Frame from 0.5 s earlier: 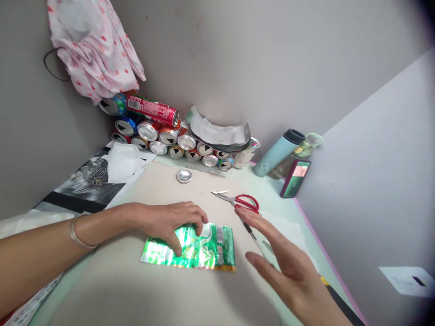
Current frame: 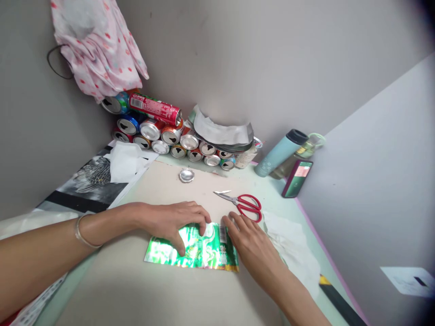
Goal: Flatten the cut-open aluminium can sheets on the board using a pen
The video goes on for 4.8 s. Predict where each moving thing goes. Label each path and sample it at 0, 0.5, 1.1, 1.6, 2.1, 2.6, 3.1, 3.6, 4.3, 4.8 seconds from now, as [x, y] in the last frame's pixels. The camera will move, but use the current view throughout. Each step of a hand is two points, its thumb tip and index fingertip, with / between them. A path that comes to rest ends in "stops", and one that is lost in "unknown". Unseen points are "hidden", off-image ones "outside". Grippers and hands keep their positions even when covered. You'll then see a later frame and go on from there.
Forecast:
clear pen with black grip: hidden hidden [267, 217] [237, 240] [263, 237] [232, 245] [232, 255] [230, 263] stops
right hand: [239, 231]/[224, 221] [249, 222]/[238, 214] [263, 214]/[260, 200] [242, 236]/[244, 239] [260, 231]/[254, 224] [232, 242]/[216, 244] [207, 245]/[209, 255] [204, 250]/[205, 261] stops

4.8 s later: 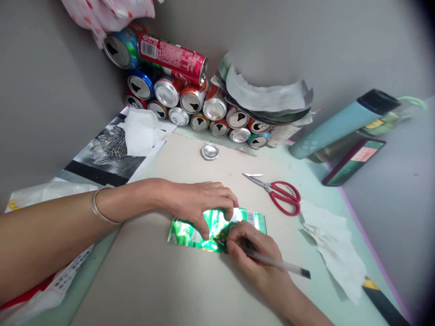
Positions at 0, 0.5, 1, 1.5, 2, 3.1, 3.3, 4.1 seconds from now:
clear pen with black grip: [263, 258] [261, 256] [261, 258] [264, 256] [262, 259] [266, 256] [263, 258] [287, 239]
right hand: [230, 240]/[234, 253] [230, 239]/[233, 251] [231, 242]/[235, 255] [232, 238]/[234, 251] [231, 237]/[233, 252] [233, 236]/[237, 247] [230, 239]/[234, 250] [261, 224]/[266, 239]

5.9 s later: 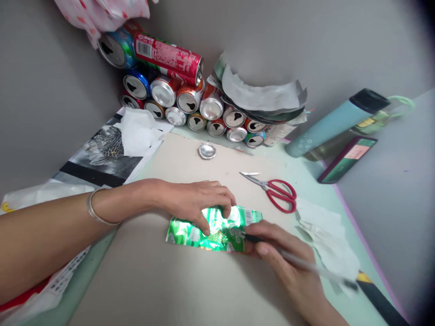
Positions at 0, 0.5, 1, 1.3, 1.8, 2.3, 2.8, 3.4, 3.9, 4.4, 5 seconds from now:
green and silver aluminium can sheet: [215, 228] [214, 233] [217, 240] stops
clear pen with black grip: [296, 260] [253, 249] [319, 273] [283, 298] [273, 297] [268, 304] [265, 305] [266, 307] [270, 301] [265, 302] [265, 299]
left hand: [207, 232]/[225, 222] [203, 229]/[222, 218] [210, 259]/[239, 235] [206, 266]/[243, 230] [199, 276]/[244, 227] [201, 274]/[246, 226] stops
right hand: [251, 242]/[242, 237] [236, 233]/[231, 216] [282, 244]/[257, 232] [253, 279]/[246, 280] [240, 264]/[241, 277] [237, 268]/[235, 282] [237, 268]/[234, 281] [237, 270]/[235, 283] [239, 271]/[237, 282] [237, 267]/[234, 280] [236, 265]/[233, 277]

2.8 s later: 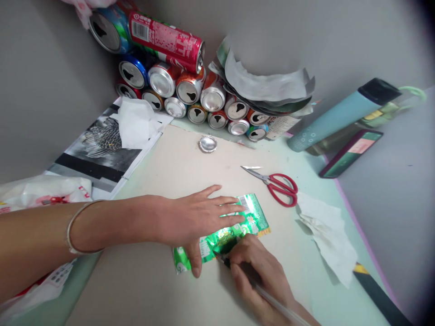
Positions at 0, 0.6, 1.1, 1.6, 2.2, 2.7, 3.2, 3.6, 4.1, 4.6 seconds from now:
green and silver aluminium can sheet: [220, 233] [220, 232] [221, 233] [221, 232] [220, 233] [220, 233] [220, 233] [221, 230] [231, 235] [232, 234]
clear pen with black grip: [266, 295] [267, 297] [271, 292] [266, 292] [266, 290] [264, 294] [272, 293] [268, 274] [258, 245] [312, 257]
left hand: [202, 267]/[248, 219] [200, 266]/[247, 218] [201, 267]/[247, 219] [201, 264]/[247, 219] [202, 264]/[247, 220] [201, 261]/[247, 219] [201, 263]/[247, 220] [207, 273]/[243, 213] [215, 243]/[222, 221] [220, 261]/[228, 218]
right hand: [238, 260]/[235, 272] [238, 262]/[237, 274] [240, 263]/[238, 274] [238, 259]/[235, 271] [237, 257]/[235, 269] [239, 259]/[235, 271] [243, 261]/[241, 272] [244, 249]/[237, 243] [238, 236]/[244, 210] [294, 239]/[268, 239]

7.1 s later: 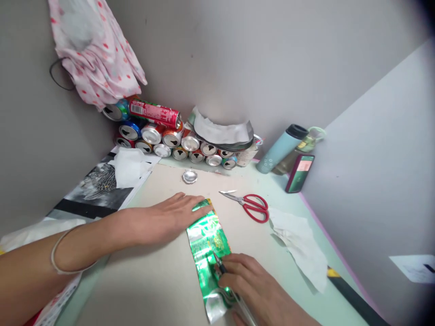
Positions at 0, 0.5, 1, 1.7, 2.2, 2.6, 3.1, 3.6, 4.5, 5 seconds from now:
green and silver aluminium can sheet: [211, 253] [211, 251] [231, 220] [239, 212] [247, 204] [230, 244] [227, 250] [224, 249] [225, 251] [217, 252]
clear pen with black grip: [235, 293] [228, 290] [278, 279] [314, 266] [305, 255] [300, 248] [301, 256] [295, 253] [297, 249] [305, 253]
right hand: [233, 300]/[213, 288] [217, 300]/[212, 278] [265, 268]/[255, 265] [280, 231]/[272, 223] unknown

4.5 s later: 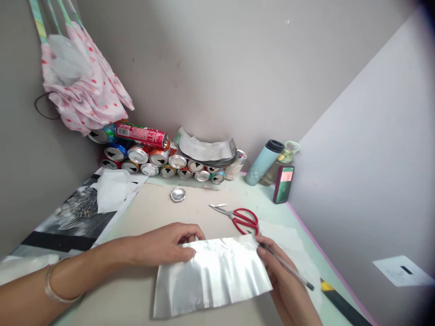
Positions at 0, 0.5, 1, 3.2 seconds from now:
green and silver aluminium can sheet: [213, 274] [205, 277] [219, 287] hidden
clear pen with black grip: [285, 264] [293, 267] [235, 294] [246, 292]
left hand: [194, 258]/[204, 252] [192, 260]/[202, 252] [188, 275]/[200, 258] unknown
right hand: [257, 245]/[254, 239] [264, 247]/[266, 239] [222, 290]/[213, 265] [219, 270]/[222, 287]

